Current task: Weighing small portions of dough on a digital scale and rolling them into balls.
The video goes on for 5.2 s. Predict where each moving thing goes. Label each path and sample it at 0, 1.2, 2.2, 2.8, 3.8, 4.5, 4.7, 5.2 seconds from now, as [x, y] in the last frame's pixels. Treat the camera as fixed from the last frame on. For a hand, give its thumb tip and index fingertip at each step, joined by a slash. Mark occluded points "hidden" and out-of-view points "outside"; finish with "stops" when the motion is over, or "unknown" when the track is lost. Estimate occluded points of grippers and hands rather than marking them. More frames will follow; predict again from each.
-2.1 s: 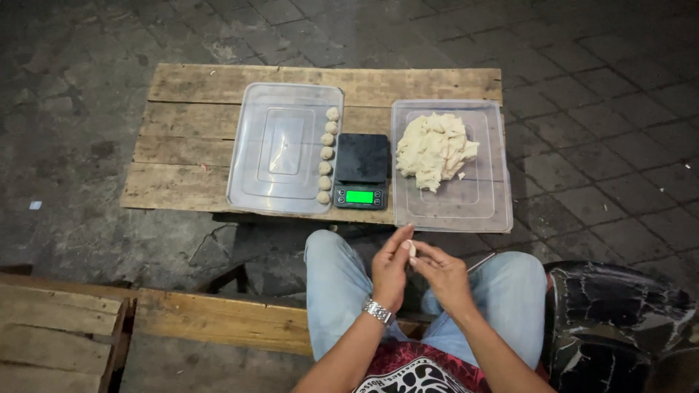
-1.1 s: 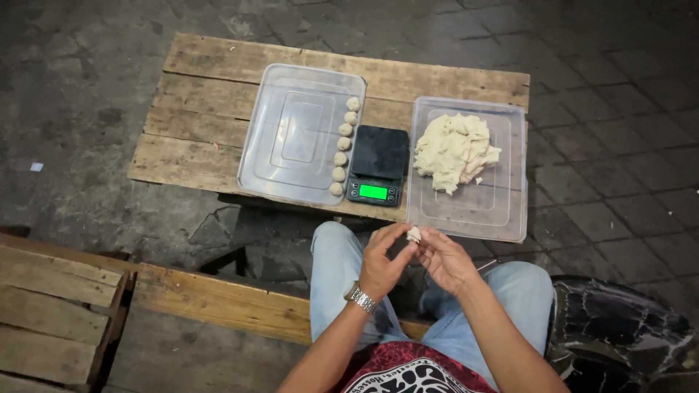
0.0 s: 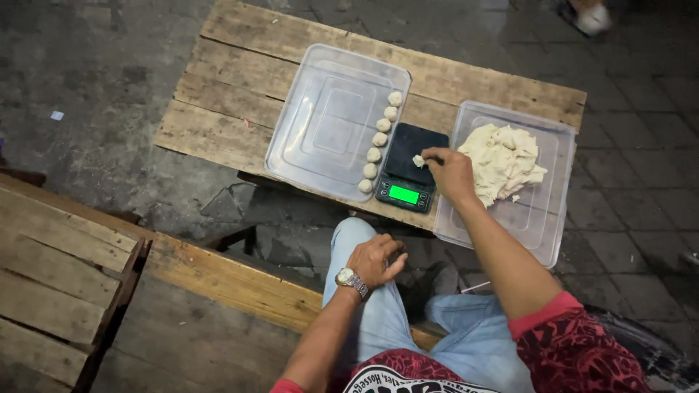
small dough piece: hidden hidden [542, 171] [593, 169] [460, 263] [449, 249] [451, 251] [454, 246]
left hand: [408, 256]/[401, 247] [409, 254]/[403, 246] [411, 253]/[405, 248] [409, 252]/[407, 243] [456, 271]/[457, 260] [450, 261]/[449, 242] [450, 260]/[450, 246] [451, 259]/[449, 249]
right hand: [428, 160]/[423, 151] [508, 170]/[516, 160] [537, 175]/[544, 169] [594, 172]/[602, 171] [471, 262]/[468, 258] [454, 255]/[455, 245] [453, 255]/[455, 244] [454, 248]/[461, 239]

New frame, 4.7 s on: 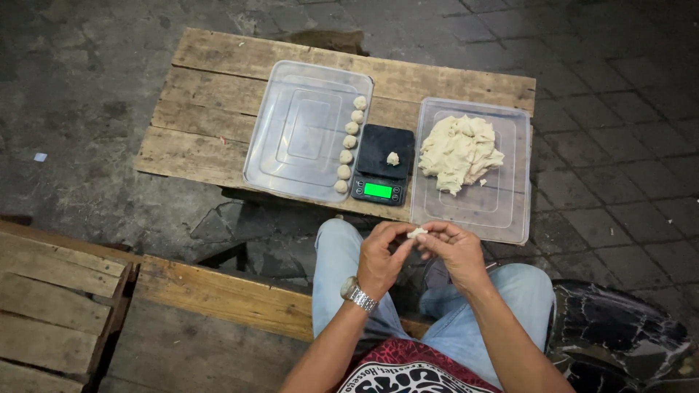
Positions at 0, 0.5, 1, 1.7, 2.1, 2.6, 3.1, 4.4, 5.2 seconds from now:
small dough piece: [416, 233] [419, 227] [391, 247] [378, 246] [377, 244] [385, 244] [395, 229] hidden hidden
left hand: [414, 240]/[413, 226] [416, 239]/[413, 230] [392, 256]/[391, 249] [380, 250]/[378, 245] [380, 248]/[379, 243] [379, 252]/[383, 238] [374, 251]/[377, 226] [370, 243]/[367, 218] [373, 244]/[370, 221]
right hand: [419, 237]/[422, 227] [420, 230]/[426, 221] [425, 174]/[429, 166] [394, 158]/[394, 153] [406, 151]/[407, 145] [386, 253]/[390, 235] [396, 233]/[398, 225] [408, 153]/[399, 140] [481, 171]/[488, 162]

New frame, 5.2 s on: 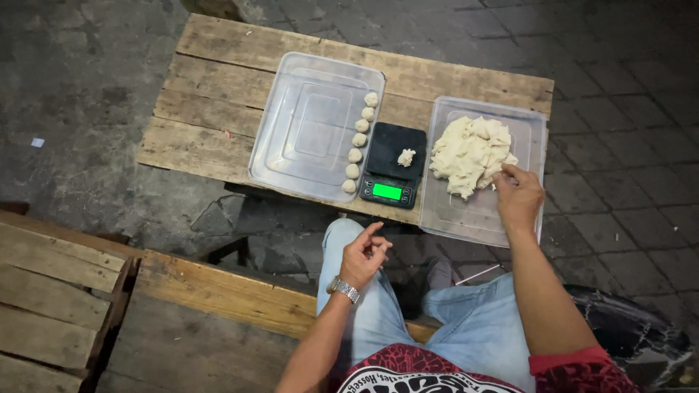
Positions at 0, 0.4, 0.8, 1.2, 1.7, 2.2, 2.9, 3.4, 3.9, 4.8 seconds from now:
small dough piece: hidden hidden hidden [512, 166] [516, 169] [470, 202] [430, 240] [419, 228] [418, 221] [377, 239]
left hand: [383, 248]/[381, 225] [384, 249]/[382, 225] [383, 249]/[383, 227] [384, 249]/[384, 228] [384, 248]/[385, 230] [398, 242]/[394, 229] [424, 249]/[426, 239] [419, 235]/[416, 222] [418, 228]/[415, 214] [378, 239]/[378, 234]
right hand: [497, 177]/[505, 167] [509, 167]/[526, 160] [507, 165]/[513, 161] [516, 167]/[523, 170] [522, 174]/[531, 173] [478, 203]/[480, 196] [429, 241]/[431, 239] [423, 227]/[428, 219] [424, 216]/[422, 216] [425, 156]/[424, 149]

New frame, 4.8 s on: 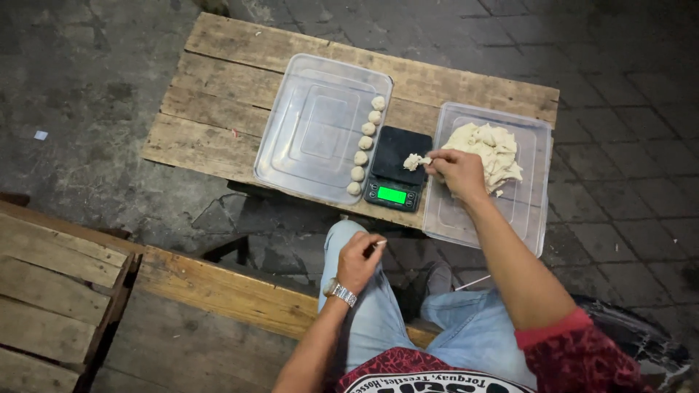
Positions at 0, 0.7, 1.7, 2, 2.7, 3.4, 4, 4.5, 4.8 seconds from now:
small dough piece: [381, 242] [379, 239] [391, 240] [405, 236] [426, 196] hidden hidden hidden hidden
left hand: [383, 242]/[383, 237] [381, 241]/[381, 236] [393, 243]/[392, 236] [408, 257]/[404, 232] [390, 246]/[394, 231] [380, 247]/[382, 240] stops
right hand: [432, 161]/[430, 153] [419, 162]/[419, 153] [412, 222]/[415, 213] [403, 244]/[407, 228] [429, 197]/[431, 193] [425, 163]/[419, 156] [447, 156]/[437, 146] [452, 162]/[449, 151] [412, 170]/[415, 146]

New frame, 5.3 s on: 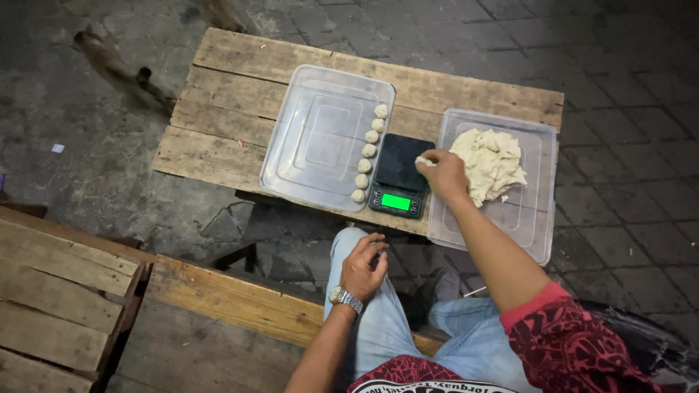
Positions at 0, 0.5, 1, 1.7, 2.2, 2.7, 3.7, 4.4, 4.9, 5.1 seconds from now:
small dough portion: [424, 162] [426, 259] hidden hidden [486, 274] [478, 272] [462, 268] hidden hidden hidden
left hand: [385, 252]/[387, 244] [417, 229]/[438, 238] [493, 303]/[476, 256] [485, 270]/[468, 228] [502, 287]/[477, 235] [467, 260]/[478, 252] [443, 248]/[448, 226] [452, 245]/[466, 237] [445, 240]/[473, 220] [453, 239]/[465, 233]
right hand: [417, 166]/[421, 158] [432, 259]/[431, 243] [482, 241]/[451, 244] [470, 267]/[471, 233] [488, 245]/[461, 239] [462, 259]/[462, 220] [474, 240]/[457, 258] [454, 267]/[447, 227] [446, 288]/[434, 242] [455, 264]/[454, 222]

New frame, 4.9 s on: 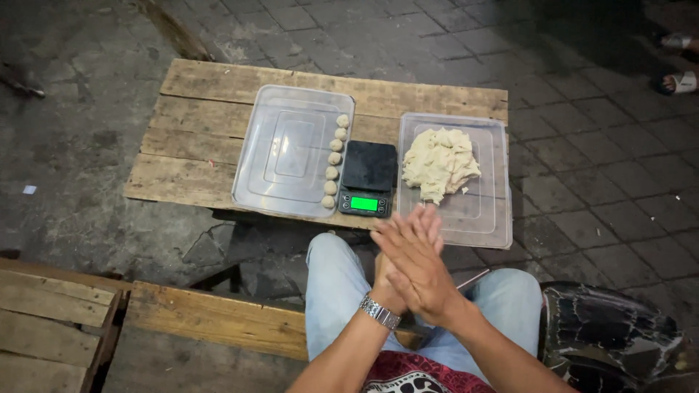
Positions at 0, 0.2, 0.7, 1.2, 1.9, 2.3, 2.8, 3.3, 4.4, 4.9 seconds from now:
left hand: [396, 228]/[422, 207] [406, 227]/[418, 221] [411, 222]/[424, 220] [390, 227]/[400, 216] [418, 231]/[424, 222] [422, 230]/[416, 211] [386, 221]/[400, 206] [394, 233]/[402, 206] [422, 218]/[433, 211] [425, 230]/[438, 219]
right hand: [392, 266]/[379, 227] [400, 245]/[395, 207] [456, 216]/[440, 190] [428, 219]/[415, 217] [405, 224]/[401, 197] [434, 222]/[415, 207] [430, 220]/[418, 243] [399, 249]/[390, 212] [431, 245]/[415, 197] [433, 223]/[421, 229]

